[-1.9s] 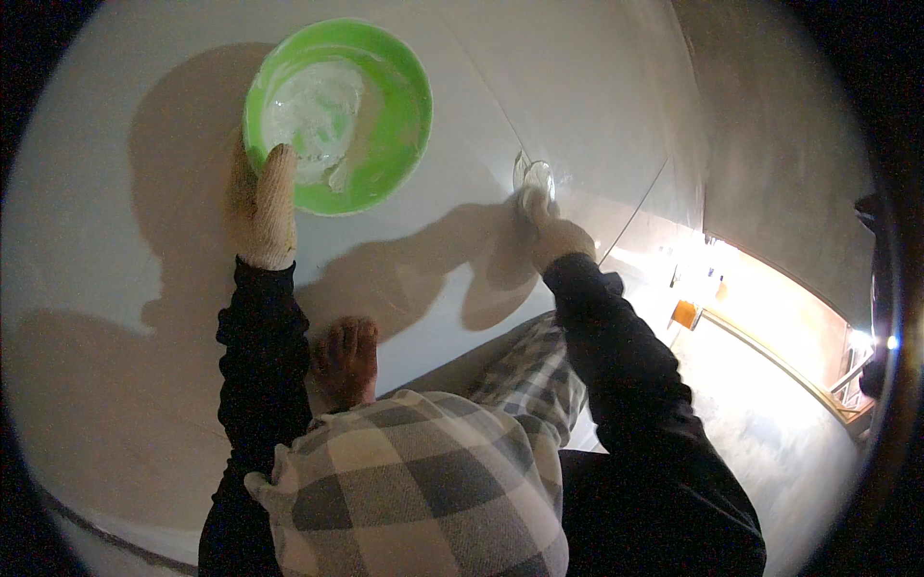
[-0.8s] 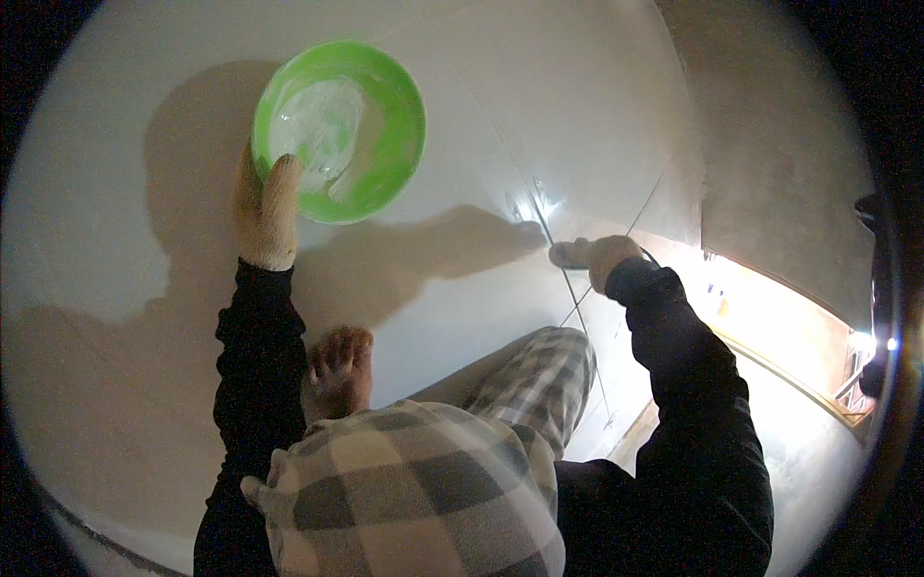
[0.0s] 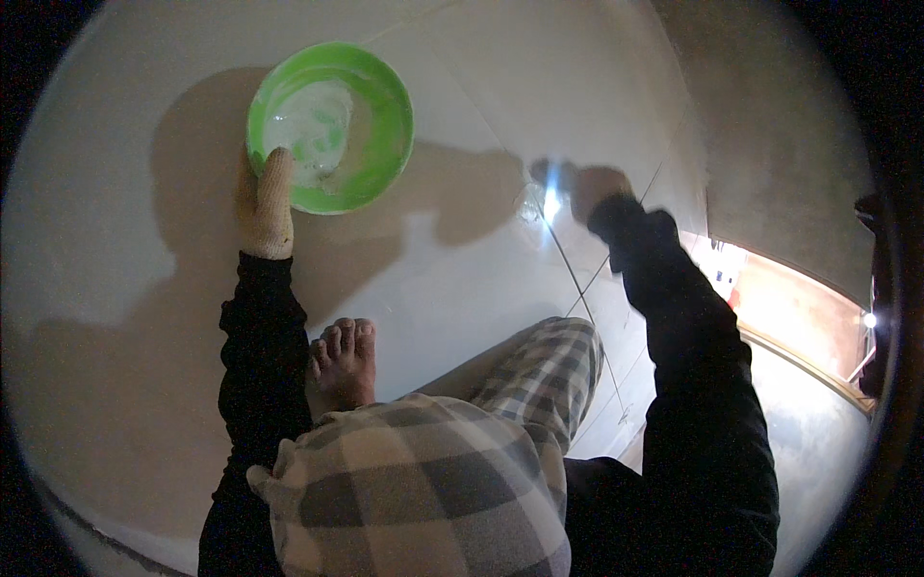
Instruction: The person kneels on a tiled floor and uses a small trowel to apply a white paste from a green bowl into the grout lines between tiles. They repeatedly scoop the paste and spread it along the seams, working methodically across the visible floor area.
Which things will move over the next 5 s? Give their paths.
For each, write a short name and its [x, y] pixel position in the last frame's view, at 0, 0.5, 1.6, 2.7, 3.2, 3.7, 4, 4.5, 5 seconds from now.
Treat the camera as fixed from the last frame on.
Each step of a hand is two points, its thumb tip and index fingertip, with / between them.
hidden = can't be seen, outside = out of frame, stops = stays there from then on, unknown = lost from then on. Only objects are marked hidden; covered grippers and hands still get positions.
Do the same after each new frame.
green plastic bowl: [331, 127] [331, 125] [318, 124] [321, 146] [315, 160] [325, 113] [404, 231] [480, 281] [446, 257]
flip-flop with blue strap: [585, 192] [603, 233] [601, 257] [447, 25] [610, 292] [616, 343] [594, 293] [576, 299] [577, 277]
left hand: [275, 152]/[266, 134] [282, 147]/[268, 128] [269, 149]/[258, 130] [287, 184]/[255, 140] [271, 205]/[253, 176] [233, 150]/[258, 117] outside/[219, 293] [448, 272]/[441, 247] [403, 256]/[387, 232]
right hand: [567, 193]/[566, 187] [592, 233]/[571, 217] [587, 257]/[566, 239] [425, 36]/[419, 28] [585, 272]/[566, 259] [621, 333]/[611, 308] [600, 297]/[589, 263] [580, 299]/[572, 270] [549, 293]/[534, 274]

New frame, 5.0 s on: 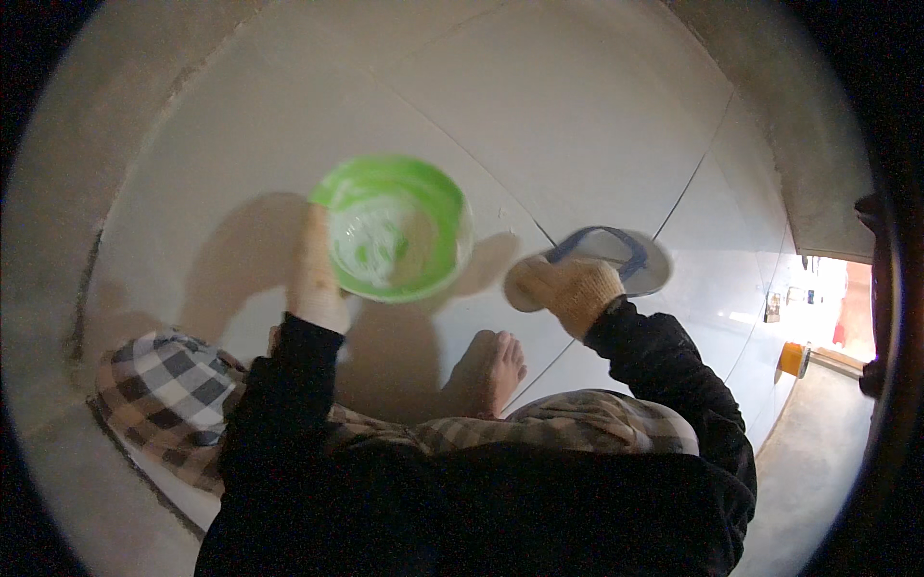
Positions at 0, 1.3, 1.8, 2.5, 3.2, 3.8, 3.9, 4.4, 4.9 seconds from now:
green plastic bowl: [390, 228] [385, 252] [388, 265] [389, 266] [389, 268] [403, 271] [406, 272] [415, 270] [423, 210]
flip-flop with blue strap: [589, 271] [600, 252] [592, 239] [583, 199] [557, 200] [559, 298] [556, 298] [543, 278] [532, 177]
left hand: [320, 211]/[337, 205] [348, 245]/[344, 241] [330, 247]/[356, 246] [334, 249]/[351, 247] [337, 240]/[354, 238] [364, 230]/[384, 240] [370, 231]/[387, 239] [382, 224]/[385, 230] [402, 143]/[421, 162]
right hand: [553, 291]/[531, 268] [593, 239]/[601, 225] [588, 231]/[592, 200] [543, 204]/[523, 199] [529, 220]/[508, 217] [563, 284]/[565, 266] [556, 284]/[566, 264] [538, 270]/[549, 234] [487, 181]/[449, 179]

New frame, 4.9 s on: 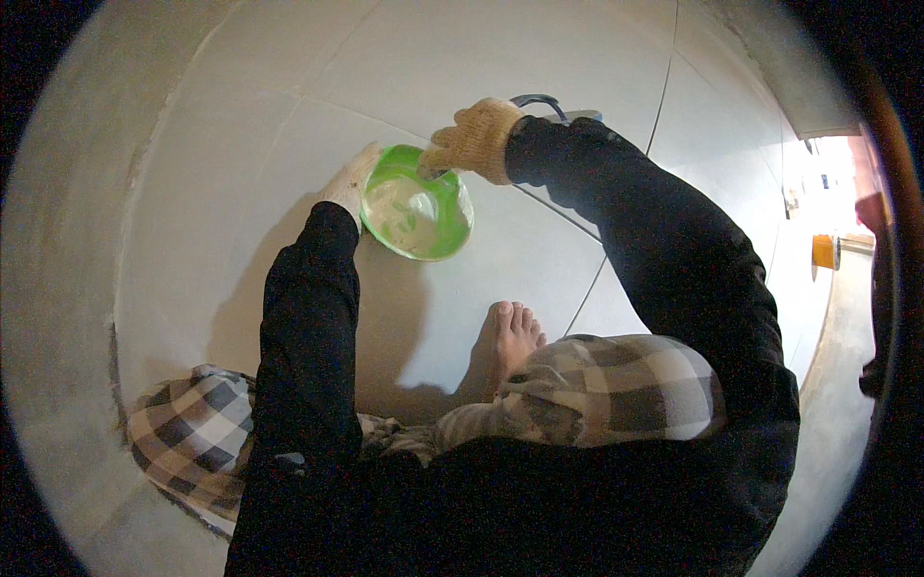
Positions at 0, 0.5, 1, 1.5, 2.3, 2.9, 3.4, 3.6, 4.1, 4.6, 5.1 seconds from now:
green plastic bowl: [416, 203] [429, 200] [364, 194] [387, 266] [408, 268] [438, 269] [447, 266] [442, 266] [421, 258] stops
flip-flop with blue strap: [513, 137] [530, 168] [585, 212] [558, 218] [593, 162] [535, 202] [518, 272] [544, 300] [561, 213] [569, 154] [566, 205]
left hand: [372, 145]/[399, 157] [393, 147]/[401, 161] [281, 208]/[311, 179] [305, 285]/[333, 253] [331, 280]/[352, 259] [386, 254]/[389, 247] [435, 244]/[410, 228] [417, 250]/[406, 239] [384, 247]/[378, 242] [390, 247]/[384, 243] [394, 244]/[388, 241]
right hand: [469, 155]/[430, 165] [495, 195]/[464, 211] [563, 187]/[548, 163] [535, 214]/[523, 193] [534, 182]/[530, 183] [536, 214]/[492, 208] [504, 287]/[489, 278] [522, 298]/[496, 279] [546, 219]/[539, 192] [538, 166]/[513, 164] [554, 201]/[539, 179]

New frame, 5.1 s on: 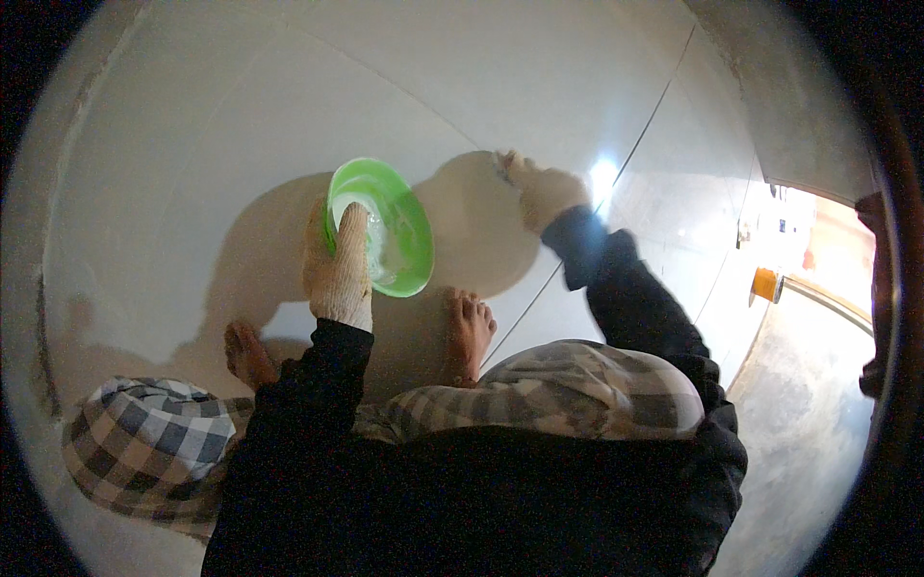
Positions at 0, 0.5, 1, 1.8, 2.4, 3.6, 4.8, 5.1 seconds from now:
green plastic bowl: [380, 226] [387, 237] [415, 221] [370, 208] [370, 209] [369, 207] [353, 223] [354, 215]
flip-flop with blue strap: [537, 195] [487, 210] [476, 235] [547, 234] [568, 152] [597, 186] [460, 85] [605, 236]
left hand: [348, 209]/[338, 204] [332, 194]/[347, 202] [373, 212]/[355, 190] [333, 207]/[308, 197] [332, 210]/[316, 199] [332, 202]/[314, 201] [307, 216]/[304, 212] [304, 206]/[304, 203]
right hand: [526, 189]/[514, 162] [461, 223]/[415, 205] [456, 261]/[450, 242] [531, 229]/[527, 203] [511, 169]/[505, 164] [536, 195]/[538, 191] [395, 137]/[392, 132] [554, 240]/[549, 229]

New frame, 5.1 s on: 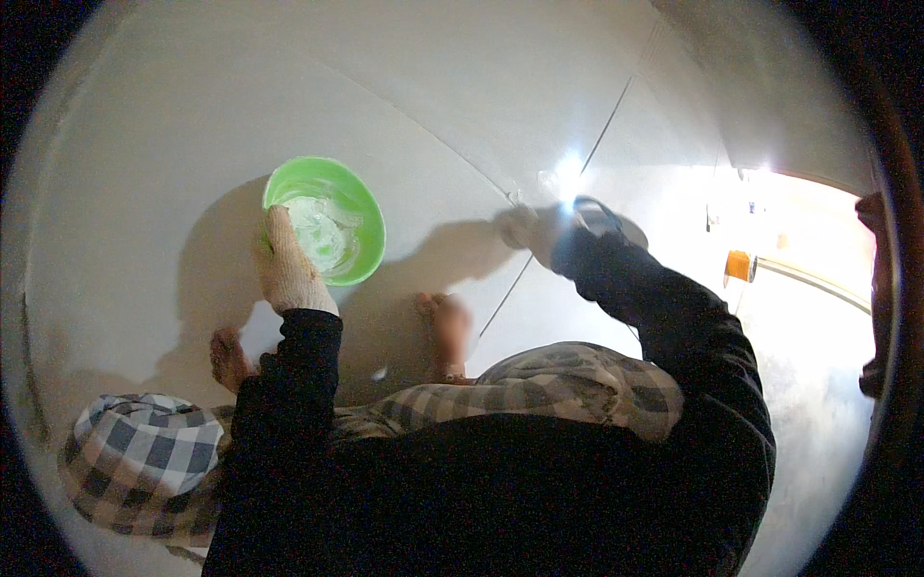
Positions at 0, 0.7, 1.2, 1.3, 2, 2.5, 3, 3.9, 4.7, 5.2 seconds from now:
green plastic bowl: [325, 221] [333, 228] [340, 227] [340, 227] [352, 219] [349, 223] [349, 225] [365, 236] [373, 229] [382, 217]
flip-flop with blue strap: [573, 226] [576, 199] [508, 245] [472, 230] [508, 261] [477, 309] [479, 309] [495, 259] [482, 227] [490, 209]
left hand: [276, 213]/[275, 212] [274, 213]/[278, 207] [280, 196]/[300, 193] [270, 196]/[289, 196] [284, 196]/[304, 190] [283, 196]/[318, 192] [282, 197]/[312, 187] [311, 215]/[335, 210] [327, 206]/[330, 195] [349, 167]/[347, 163]
right hand: [523, 234]/[517, 224] [531, 211]/[523, 204] [500, 241]/[477, 206] [456, 233]/[435, 191] [498, 254]/[480, 231] [496, 310]/[459, 282] [469, 312]/[475, 276] [482, 268]/[473, 244] [475, 219]/[456, 189] [451, 221]/[413, 220]

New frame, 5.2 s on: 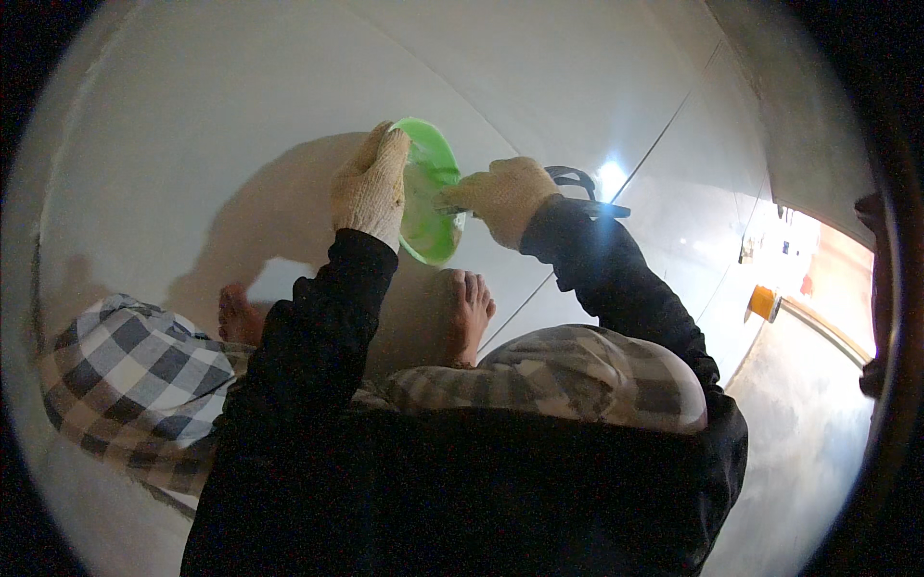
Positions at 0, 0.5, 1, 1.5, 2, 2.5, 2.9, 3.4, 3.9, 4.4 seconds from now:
green plastic bowl: [424, 190] [421, 205] [409, 207] [409, 207] [409, 206] [411, 205] [414, 213] [420, 221] [472, 234] [479, 236]
flip-flop with blue strap: [534, 201] [552, 269] [593, 252] [613, 262] [639, 275] [602, 285] [568, 133] [623, 259] [549, 236] [520, 247]
left hand: [399, 135]/[396, 131] [407, 163]/[397, 145] [375, 165]/[372, 155] [371, 164]/[371, 155] [371, 166]/[376, 160] [374, 162]/[373, 156] [379, 174]/[374, 170] [386, 151]/[401, 169] [449, 220]/[451, 208] [464, 255]/[449, 229]
right hand: [493, 206]/[455, 199] [540, 263]/[515, 233] [580, 245]/[587, 217] [604, 258]/[579, 234] [599, 260]/[586, 246] [591, 284]/[571, 256] [507, 130]/[489, 119] [615, 257]/[588, 238] [521, 234]/[502, 211] [512, 261]/[490, 236]

